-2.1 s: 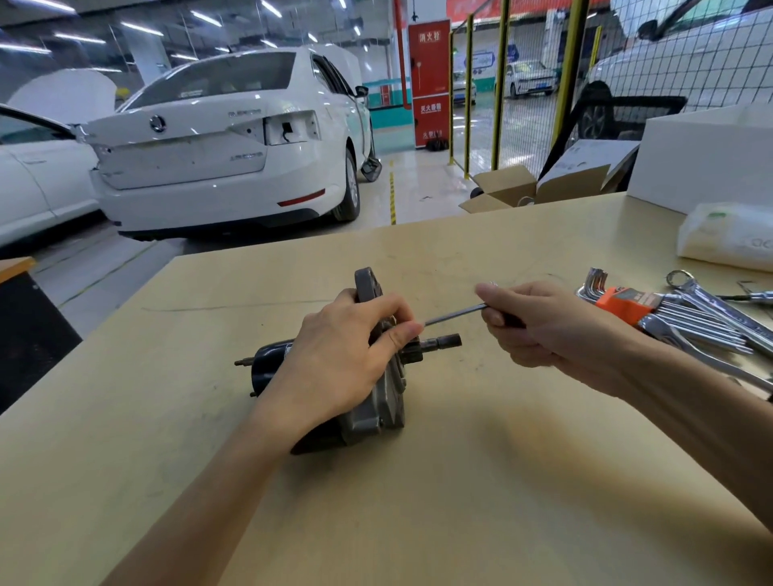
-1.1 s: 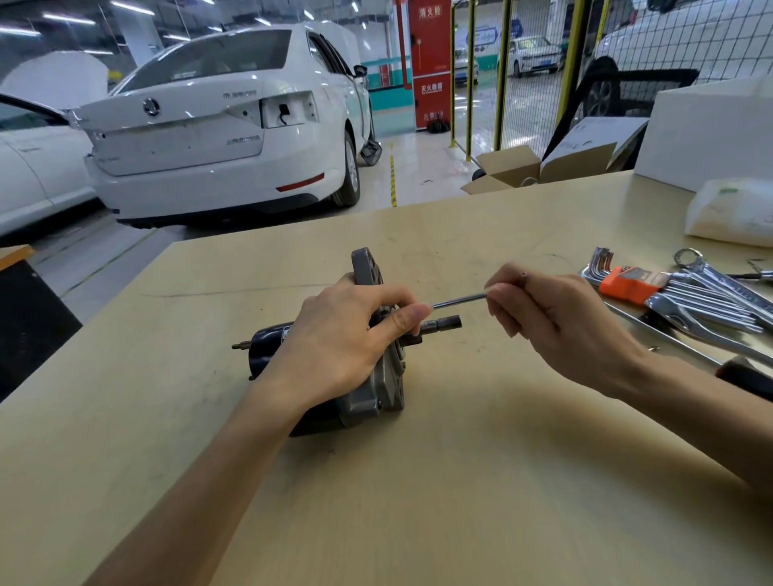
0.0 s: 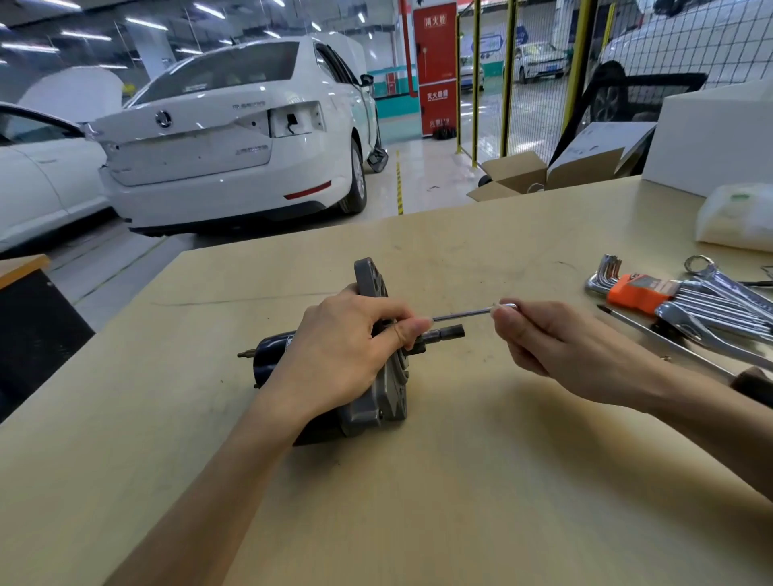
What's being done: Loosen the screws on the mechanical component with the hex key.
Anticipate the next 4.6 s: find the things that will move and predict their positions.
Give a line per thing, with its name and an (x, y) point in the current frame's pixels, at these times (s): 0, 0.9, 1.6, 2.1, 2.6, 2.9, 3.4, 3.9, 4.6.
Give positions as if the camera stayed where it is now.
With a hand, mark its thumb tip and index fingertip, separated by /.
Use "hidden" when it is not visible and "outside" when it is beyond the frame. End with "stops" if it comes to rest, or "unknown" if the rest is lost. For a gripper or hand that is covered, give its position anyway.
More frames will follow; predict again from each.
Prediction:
silver L-shaped hex key: (465, 314) (455, 299) (457, 307) (465, 310) (606, 261) (594, 313) (570, 325) stops
silver L-shaped hex key: hidden hidden hidden hidden (615, 342) (615, 342) (615, 342) (589, 309) (437, 265)
left hand: (433, 316)/(424, 344) (427, 310)/(426, 329) (430, 313)/(428, 334) (432, 319)/(426, 339) (430, 333)/(414, 310) (431, 332)/(415, 312) (426, 333)/(412, 316) (417, 372)/(410, 279) (416, 370)/(411, 281)
right hand: (497, 306)/(527, 348) (484, 278)/(509, 316) (483, 287)/(492, 333) (497, 296)/(489, 335) (567, 270)/(566, 293) (609, 315)/(559, 320) (628, 307)/(607, 314) (600, 316)/(615, 318) (450, 266)/(457, 266)

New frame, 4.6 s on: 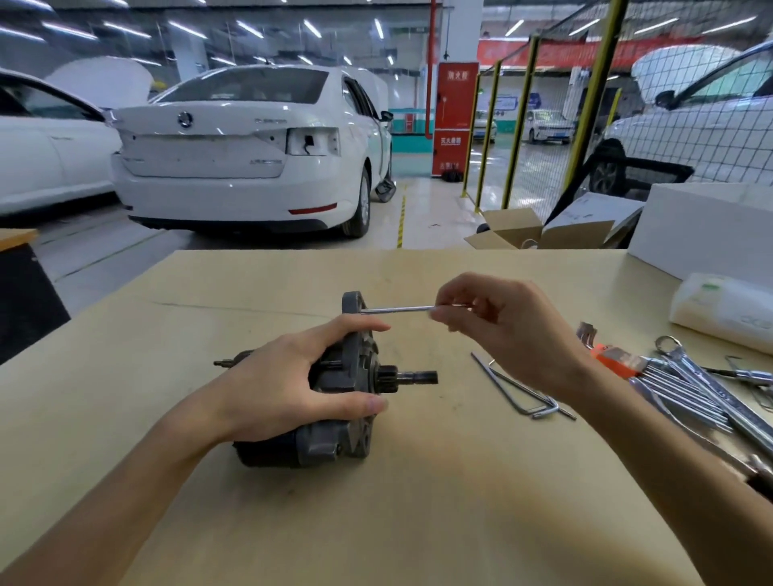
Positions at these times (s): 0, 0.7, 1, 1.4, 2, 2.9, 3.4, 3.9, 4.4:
black and grey starter motor: (320, 390) (321, 412) (323, 417) (319, 417) (322, 417) (321, 417) (323, 388) stops
silver L-shaped hex key: (417, 309) (400, 324) (397, 330) (397, 337) (398, 347) (316, 427) (426, 353) (415, 361) (430, 347)
left hand: (382, 408)/(392, 319) (357, 430)/(387, 345) (360, 430)/(388, 349) (355, 439)/(372, 386) (383, 425)/(377, 391) (385, 414)/(382, 383) (392, 371)/(356, 358) (395, 374)/(365, 322) (409, 353)/(406, 360)
right hand: (430, 311)/(437, 311) (381, 338)/(403, 378) (379, 345)/(395, 384) (373, 351)/(387, 389) (376, 351)/(385, 388) (360, 381)/(356, 396) (445, 358)/(437, 355) (429, 357)/(426, 366) (444, 310)/(449, 309)

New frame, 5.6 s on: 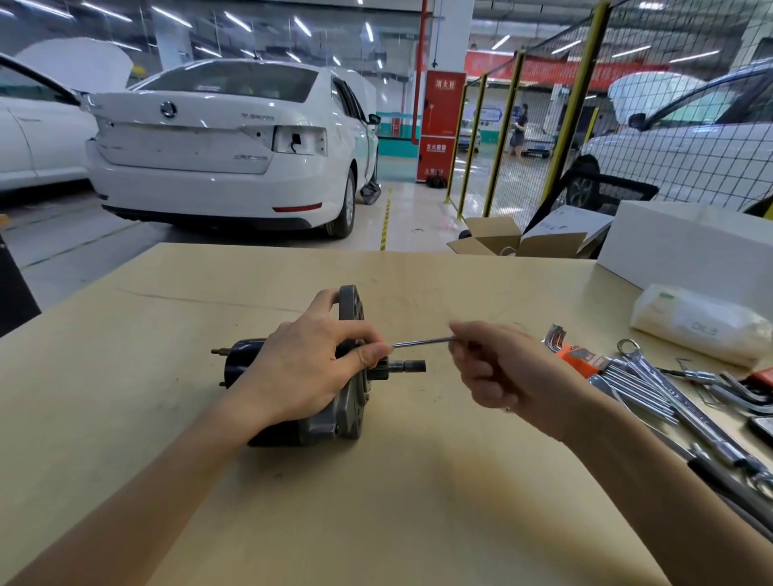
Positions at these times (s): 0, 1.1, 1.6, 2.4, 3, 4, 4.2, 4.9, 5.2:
black and grey starter motor: (312, 376) (299, 381) (289, 386) (287, 387) (288, 388) (291, 388) (289, 385) (285, 387) (280, 385)
silver L-shaped hex key: (419, 342) (409, 347) (404, 352) (404, 360) (402, 367) (387, 354) (398, 344) (397, 350) (396, 354)
left hand: (391, 346)/(388, 357) (381, 346)/(372, 367) (370, 354)/(366, 375) (367, 356)/(366, 371) (367, 361)/(367, 373) (367, 353)/(363, 370) (366, 350)/(364, 363) (361, 356)/(360, 368) (359, 356)/(358, 369)
right hand: (443, 325)/(463, 358) (452, 350)/(446, 373) (442, 358)/(425, 358) (430, 360)/(442, 397) (432, 367)/(442, 396) (396, 358)/(438, 392) (443, 321)/(453, 374) (432, 362)/(433, 388) (433, 362)/(439, 358)

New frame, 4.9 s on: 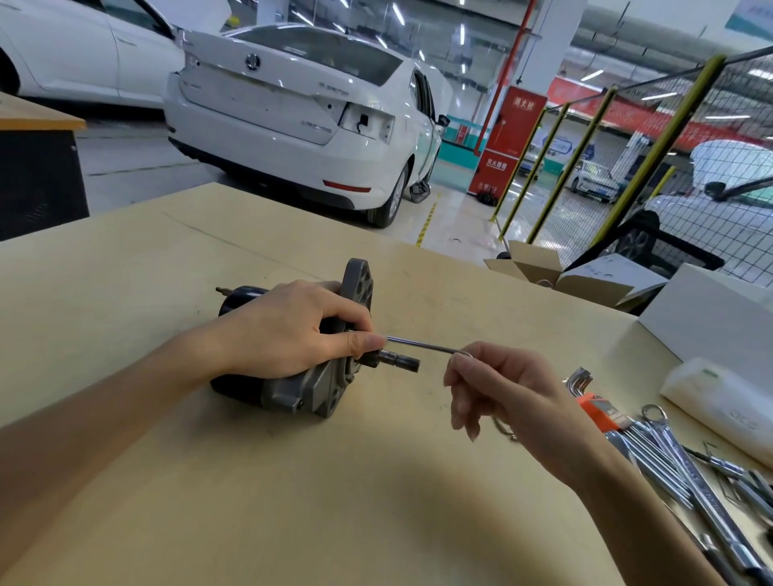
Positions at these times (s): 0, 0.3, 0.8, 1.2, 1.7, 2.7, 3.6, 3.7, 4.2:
right hand: (452, 366)/(447, 392) (453, 367)/(458, 365) (448, 340)/(456, 409) (446, 348)/(457, 393) (449, 360)/(452, 368) (448, 362)/(455, 415) (453, 364)/(456, 369) (449, 354)/(456, 369) (433, 358)/(438, 414)

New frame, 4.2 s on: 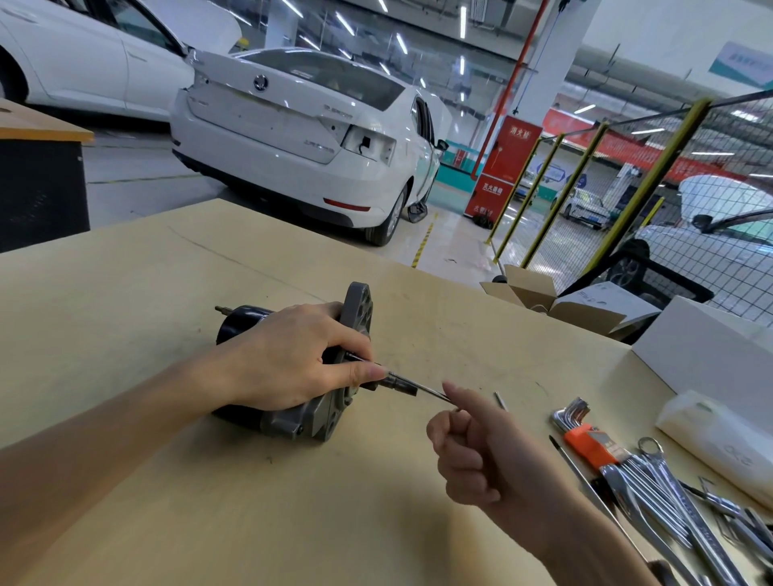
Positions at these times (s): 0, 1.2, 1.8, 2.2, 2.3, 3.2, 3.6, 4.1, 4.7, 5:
silver L-shaped hex key: (417, 385) (416, 376) (424, 371) (424, 373) (422, 372) (421, 372) (422, 374) (420, 384) (415, 378) (417, 386)
right hand: (436, 387)/(441, 445) (448, 392)/(447, 401) (462, 366)/(462, 432) (454, 380)/(462, 431) (452, 387)/(458, 436) (456, 387)/(449, 389) (464, 378)/(459, 445) (448, 387)/(462, 445) (455, 390)/(441, 421) (452, 386)/(436, 426)

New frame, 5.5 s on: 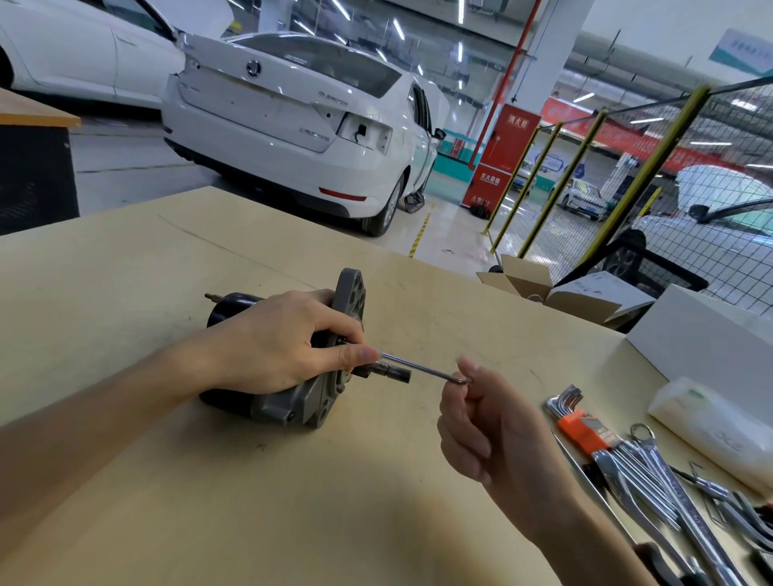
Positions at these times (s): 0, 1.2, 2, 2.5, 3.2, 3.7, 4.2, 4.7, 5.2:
right hand: (453, 367)/(473, 425) (453, 361)/(457, 422) (452, 373)/(441, 388) (477, 348)/(451, 412) (456, 383)/(438, 376) (460, 363)/(430, 406) (450, 374)/(428, 410) (451, 376)/(434, 380) (476, 351)/(443, 399)

